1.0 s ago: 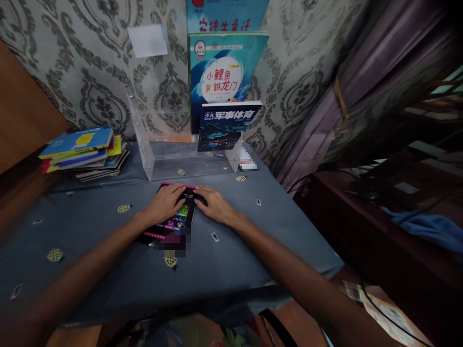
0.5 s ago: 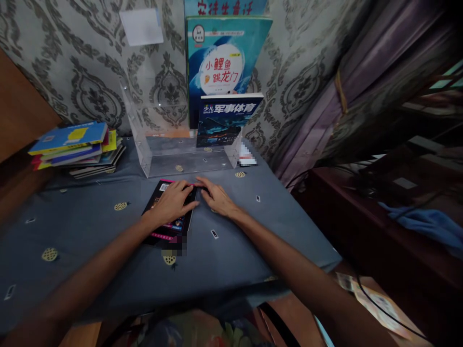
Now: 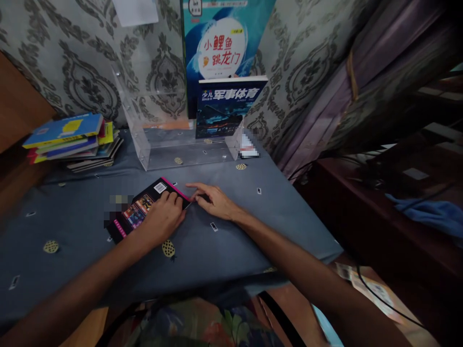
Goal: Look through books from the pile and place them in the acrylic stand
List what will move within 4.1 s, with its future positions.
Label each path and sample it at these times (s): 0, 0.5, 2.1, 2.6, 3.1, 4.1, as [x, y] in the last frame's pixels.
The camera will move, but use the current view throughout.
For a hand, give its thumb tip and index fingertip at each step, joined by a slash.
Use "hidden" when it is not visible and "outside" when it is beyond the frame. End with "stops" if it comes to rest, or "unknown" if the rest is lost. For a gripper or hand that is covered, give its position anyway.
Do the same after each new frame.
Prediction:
magenta and black book with purple burst cover: [147, 214] [148, 214] [172, 237] [173, 251] [174, 222] [223, 94]
left hand: [184, 208]/[180, 207] [181, 206]/[178, 209] [141, 257]/[151, 232] unknown
right hand: [197, 198]/[182, 186] [200, 196]/[186, 181] [202, 236]/[190, 211] [213, 277]/[193, 234] [212, 238]/[199, 227] unknown

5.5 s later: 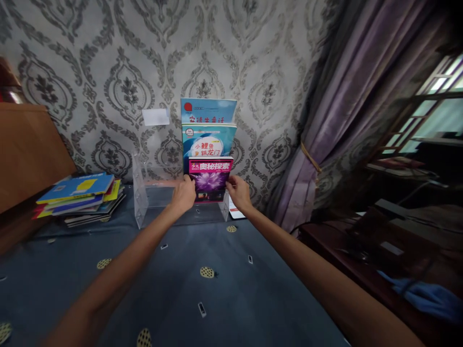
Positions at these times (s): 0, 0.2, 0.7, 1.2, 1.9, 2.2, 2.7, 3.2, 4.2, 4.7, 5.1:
left hand: [192, 182]/[190, 182] [193, 182]/[190, 181] [192, 183]/[190, 184] [192, 185]/[190, 185] [191, 181]/[190, 186] [192, 181]/[190, 186] [191, 182]/[190, 187] [192, 183]/[190, 188] [193, 186]/[190, 184] [120, 191]/[116, 186] [102, 191]/[96, 193]
right hand: [226, 183]/[223, 180] [226, 183]/[223, 181] [226, 184]/[224, 182] [225, 185]/[225, 184] [224, 181]/[222, 181] [225, 183]/[223, 184] [226, 186]/[223, 184] [228, 189]/[226, 186] [226, 191]/[225, 189] [224, 210]/[225, 206] [209, 231]/[210, 226]

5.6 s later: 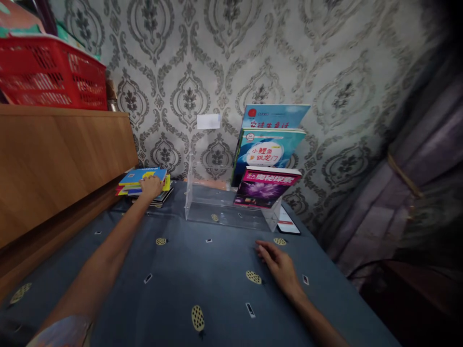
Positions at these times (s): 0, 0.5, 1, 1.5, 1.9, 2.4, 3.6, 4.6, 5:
blue book with yellow heart cover: [144, 176] [142, 193] [155, 256] [177, 272] [232, 270] [230, 269] stops
left hand: [163, 182]/[156, 179] [144, 210]/[147, 204] [141, 289]/[145, 260] [162, 280]/[165, 250] [219, 269]/[218, 242] [128, 223]/[125, 218] [229, 244]/[235, 239] [236, 243]/[243, 240] [236, 244]/[244, 240]
right hand: [259, 246]/[255, 243] [258, 247]/[254, 245] [256, 250]/[249, 248] [236, 261]/[228, 256] [246, 254]/[240, 243] [244, 258]/[239, 247] [241, 259]/[238, 239] [242, 251]/[239, 235] [245, 260]/[237, 245]

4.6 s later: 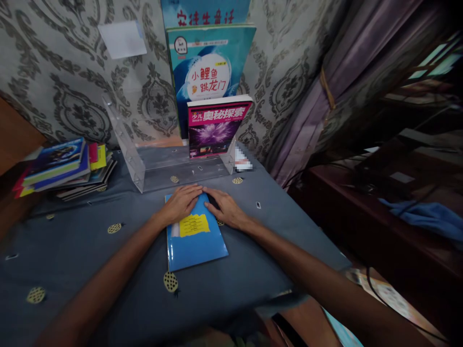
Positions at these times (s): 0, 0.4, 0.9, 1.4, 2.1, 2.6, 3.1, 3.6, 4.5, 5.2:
left hand: [198, 199]/[205, 192] [198, 199]/[205, 192] [201, 201]/[208, 194] [202, 205]/[211, 200] [201, 205]/[211, 200] [208, 234]/[221, 219] [213, 276]/[229, 250] [216, 264]/[226, 243] [204, 261]/[214, 249] [169, 280]/[181, 267]
right hand: [205, 203]/[200, 189] [208, 211]/[199, 199] [210, 214]/[200, 203] [214, 223]/[203, 211] [224, 259]/[210, 241] [229, 260]/[212, 250] [234, 265]/[221, 261] [233, 262]/[220, 253] [232, 255]/[218, 242] [180, 299]/[170, 265]

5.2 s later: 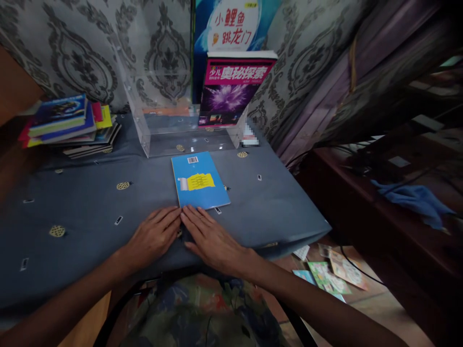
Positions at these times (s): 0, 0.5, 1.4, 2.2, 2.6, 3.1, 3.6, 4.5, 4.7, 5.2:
blue book with yellow heart cover: [199, 181] [198, 181] [200, 181] [199, 181] [200, 183] [201, 184] [198, 182] [211, 223] [214, 179] [194, 189]
left hand: [177, 227]/[186, 219] [178, 227]/[188, 215] [179, 171]/[179, 162] [180, 173]/[179, 161] [179, 172]/[179, 162] [179, 172]/[179, 161] [178, 172]/[180, 162] [179, 202]/[194, 198] [176, 194]/[184, 183] [169, 189]/[165, 185]
right hand: [185, 241]/[178, 216] [221, 229]/[216, 204] [222, 228]/[216, 203] [183, 219]/[180, 197] [180, 168]/[180, 159] [198, 171]/[199, 159] [212, 219]/[202, 198] [242, 245]/[224, 222] [233, 179]/[230, 171] [195, 158]/[203, 163]

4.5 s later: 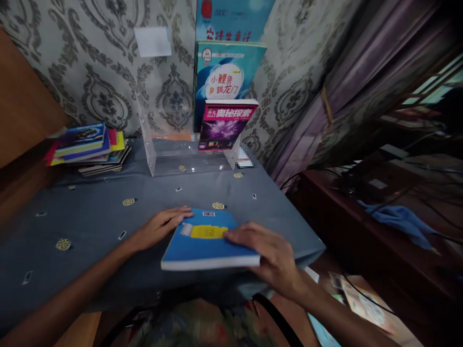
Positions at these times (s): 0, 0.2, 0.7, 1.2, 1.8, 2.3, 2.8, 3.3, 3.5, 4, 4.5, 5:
blue book with yellow heart cover: [209, 236] [212, 195] [194, 206] stops
left hand: [181, 216]/[194, 214] [179, 209]/[186, 199] [172, 205]/[168, 202] [173, 196]/[176, 190] [173, 197]/[176, 190] [175, 197]/[179, 187] [197, 202]/[203, 183] [201, 203]/[209, 187] [203, 206]/[212, 191] [209, 225]/[222, 208] [212, 246]/[231, 226] [180, 187]/[187, 182]
right hand: [236, 254]/[220, 233] [227, 195]/[225, 189] [196, 178]/[203, 182] [187, 191]/[184, 185] [182, 198]/[178, 184] [205, 176]/[197, 171] [206, 171]/[197, 170] [205, 172]/[197, 170] [205, 172]/[197, 170] [205, 173]/[196, 170] [205, 174]/[196, 171] [200, 183]/[193, 176]

